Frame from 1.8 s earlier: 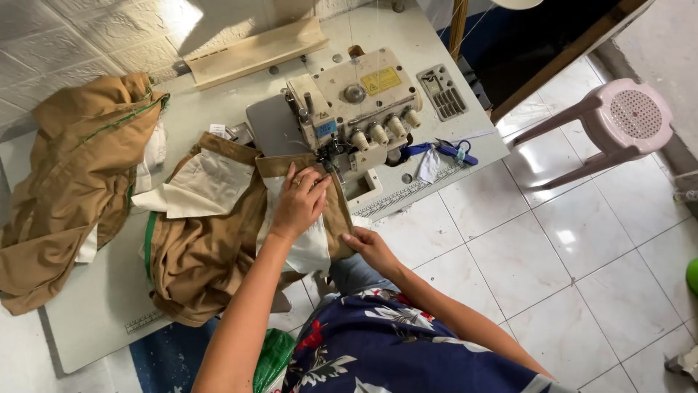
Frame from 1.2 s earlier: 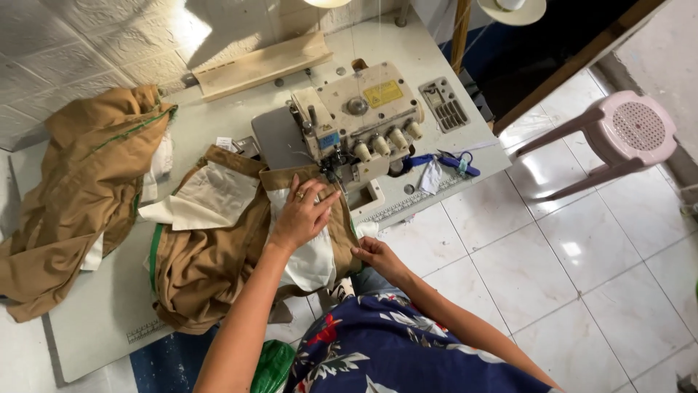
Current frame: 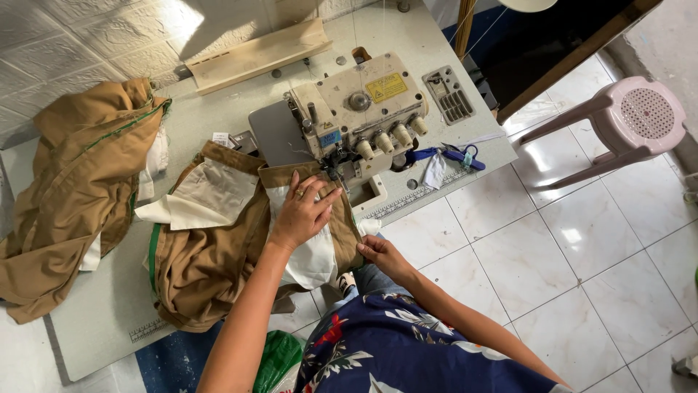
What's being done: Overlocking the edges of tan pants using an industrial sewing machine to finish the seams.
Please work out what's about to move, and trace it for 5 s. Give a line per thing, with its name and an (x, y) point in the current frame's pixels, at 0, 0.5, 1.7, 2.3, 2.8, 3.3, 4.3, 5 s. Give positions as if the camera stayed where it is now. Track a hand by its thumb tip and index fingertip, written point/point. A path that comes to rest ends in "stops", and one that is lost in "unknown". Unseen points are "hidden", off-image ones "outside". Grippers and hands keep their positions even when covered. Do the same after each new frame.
tan pants with white pockets: (248, 238) (245, 238) (235, 224) (241, 226) (241, 225) (239, 216) (236, 204) (237, 209)
left hand: (330, 205)/(341, 192) (327, 201)/(328, 188) (312, 170)/(305, 160) (321, 172)/(317, 158) (321, 172)/(317, 160) (315, 160)/(314, 144) (300, 132)/(297, 116) (313, 156)/(314, 135)
right hand: (355, 245)/(355, 252) (354, 239)/(353, 245) (345, 207)/(344, 214) (341, 243)/(355, 238) (362, 239)/(359, 250) (352, 222)/(352, 234) (342, 196)/(341, 208) (341, 225)/(356, 218)

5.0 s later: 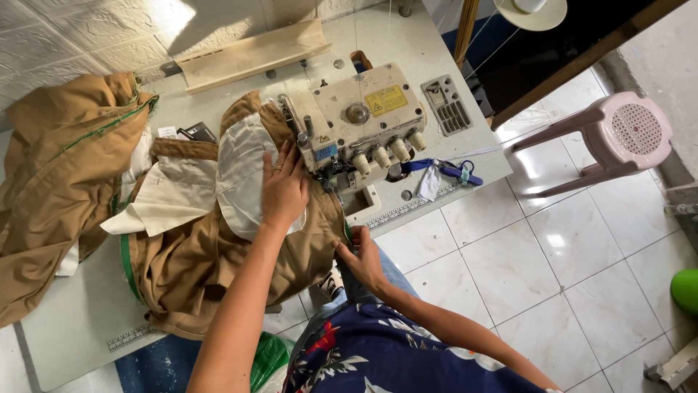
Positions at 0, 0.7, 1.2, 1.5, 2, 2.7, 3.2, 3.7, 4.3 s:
tan pants with white pockets: (224, 227) (220, 224) (218, 213) (217, 211) (220, 213) (222, 203) (221, 198) (227, 197) (225, 188)
left hand: (306, 173)/(308, 152) (302, 161)/(298, 140) (294, 142)/(290, 120) (287, 129)/(284, 111) (308, 162)/(299, 136) (296, 136)/(287, 111) (280, 113)/(275, 95) (305, 158)/(296, 131) (291, 127)/(284, 99)
right hand: (333, 245)/(348, 237) (348, 230)/(345, 239) (336, 213)/(337, 225) (339, 213)/(340, 223) (345, 241)/(347, 250) (334, 221)/(335, 230) (337, 221)/(340, 229) (345, 232)/(348, 241) (339, 215)/(340, 224)

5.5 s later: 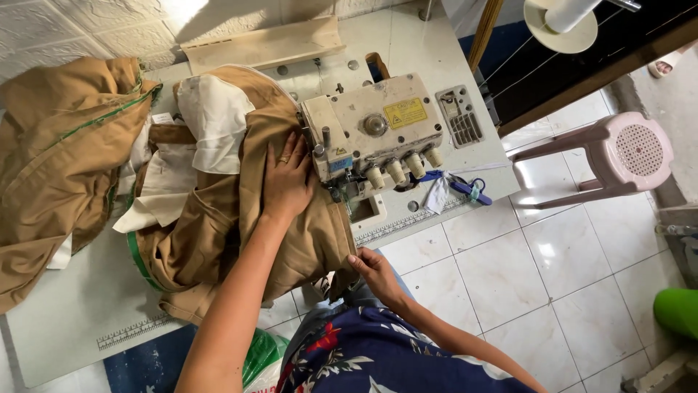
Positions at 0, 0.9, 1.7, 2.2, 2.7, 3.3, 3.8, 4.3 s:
left hand: (315, 173)/(313, 155) (293, 124)/(298, 104) (313, 158)/(308, 134) (303, 137)/(300, 112) (315, 180)/(312, 155) (310, 158)/(306, 132) (303, 137)/(301, 114) (316, 175)/(311, 149)
right hand: (348, 257)/(348, 264) (350, 237)/(350, 242) (355, 244)/(352, 250) (350, 231)/(349, 238) (351, 259)/(356, 267) (353, 242)/(354, 251) (348, 230)/(349, 241) (350, 262)/(355, 271)

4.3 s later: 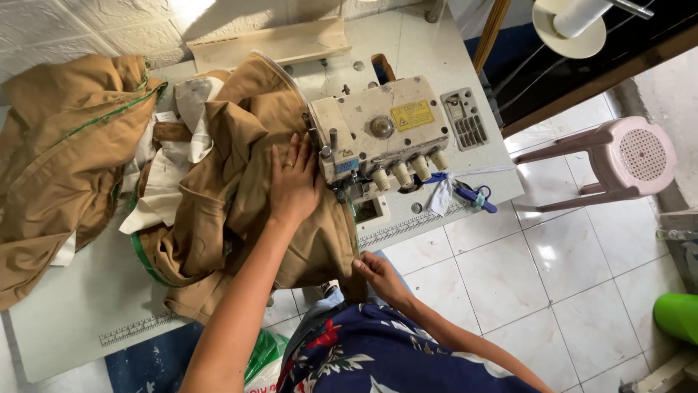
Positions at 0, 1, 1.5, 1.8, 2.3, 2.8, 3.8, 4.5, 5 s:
tan pants with white pockets: (233, 188) (233, 177) (231, 177) (230, 176) (228, 173) (228, 172) (225, 172) (216, 177) (209, 184)
blue thread snips: (477, 198) (477, 198) (477, 198) (477, 198) (477, 198) (477, 198) (477, 198) (464, 195) (416, 267)
left hand: (322, 175)/(317, 148) (302, 156)/(302, 127) (317, 161)/(311, 135) (311, 143)/(305, 119) (312, 168)/(309, 146) (315, 163)/(313, 138) (301, 123)/(297, 103) (277, 99)/(262, 105) (155, 142)/(160, 152)
right hand: (354, 262)/(359, 272) (356, 238)/(356, 247) (355, 237)/(353, 246) (350, 228)/(349, 239) (351, 232)/(349, 240) (346, 219)/(345, 230) (363, 200)/(364, 212) (460, 201)/(465, 192) (411, 244)/(406, 239)

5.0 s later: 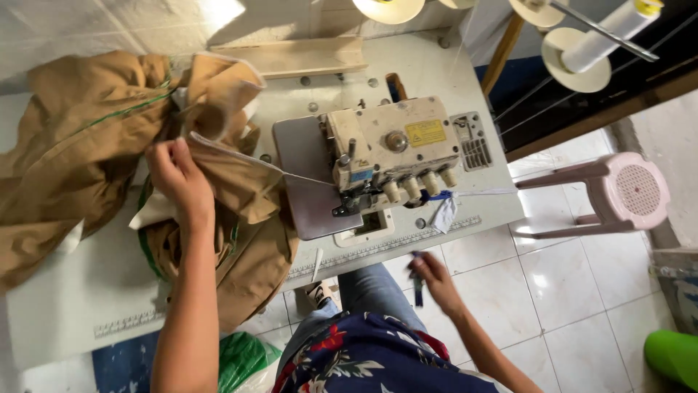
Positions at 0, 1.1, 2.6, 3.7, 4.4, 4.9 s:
tan pants with white pockets: (224, 186) (211, 203) (122, 222) (90, 233) (129, 258) (143, 248)
blue thread snips: (418, 284) (309, 252) (460, 210) (469, 218) stops
left hand: (177, 141)/(180, 151) (193, 271)/(204, 277) outside (17, 162)/(11, 157) (50, 215)/(43, 206) (73, 349)/(63, 331)
right hand: (414, 260)/(408, 255) (308, 226)/(294, 227) (451, 214)/(459, 201) (208, 189)/(191, 173) (176, 292)/(184, 243) (219, 333)/(210, 326)

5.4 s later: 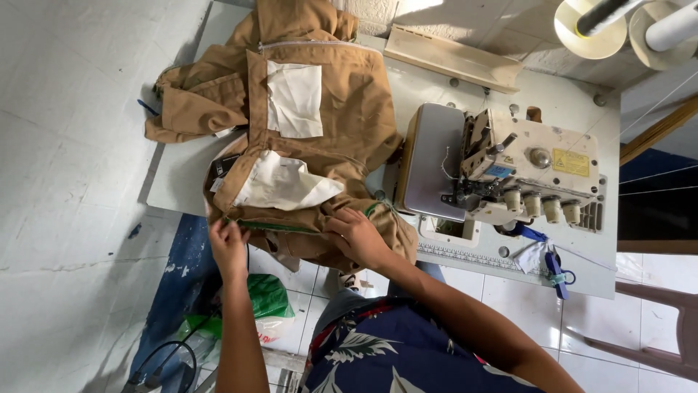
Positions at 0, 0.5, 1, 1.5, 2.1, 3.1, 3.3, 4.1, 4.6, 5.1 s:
tan pants with white pockets: (305, 164) (304, 163) (363, 189) (365, 196) (363, 194) (364, 187) (363, 194) (362, 198) (357, 191) (361, 188)
left hand: (228, 225)/(225, 219) (200, 161)/(200, 167) (477, 208)/(464, 214) (467, 216)/(482, 207) (473, 208)/(469, 202) (472, 197)/(474, 181) (476, 201)/(482, 184) (472, 229)/(486, 216) (472, 224)/(487, 212) (474, 220)/(491, 209)
right hand: (324, 233)/(329, 233) (332, 280)/(332, 276) (458, 253)/(458, 247) (459, 239)/(461, 248) (469, 236)/(464, 242) (474, 224)/(467, 229) (466, 232)/(463, 239) (464, 241)/(460, 250) (453, 252)/(450, 259) (455, 248)/(452, 255)

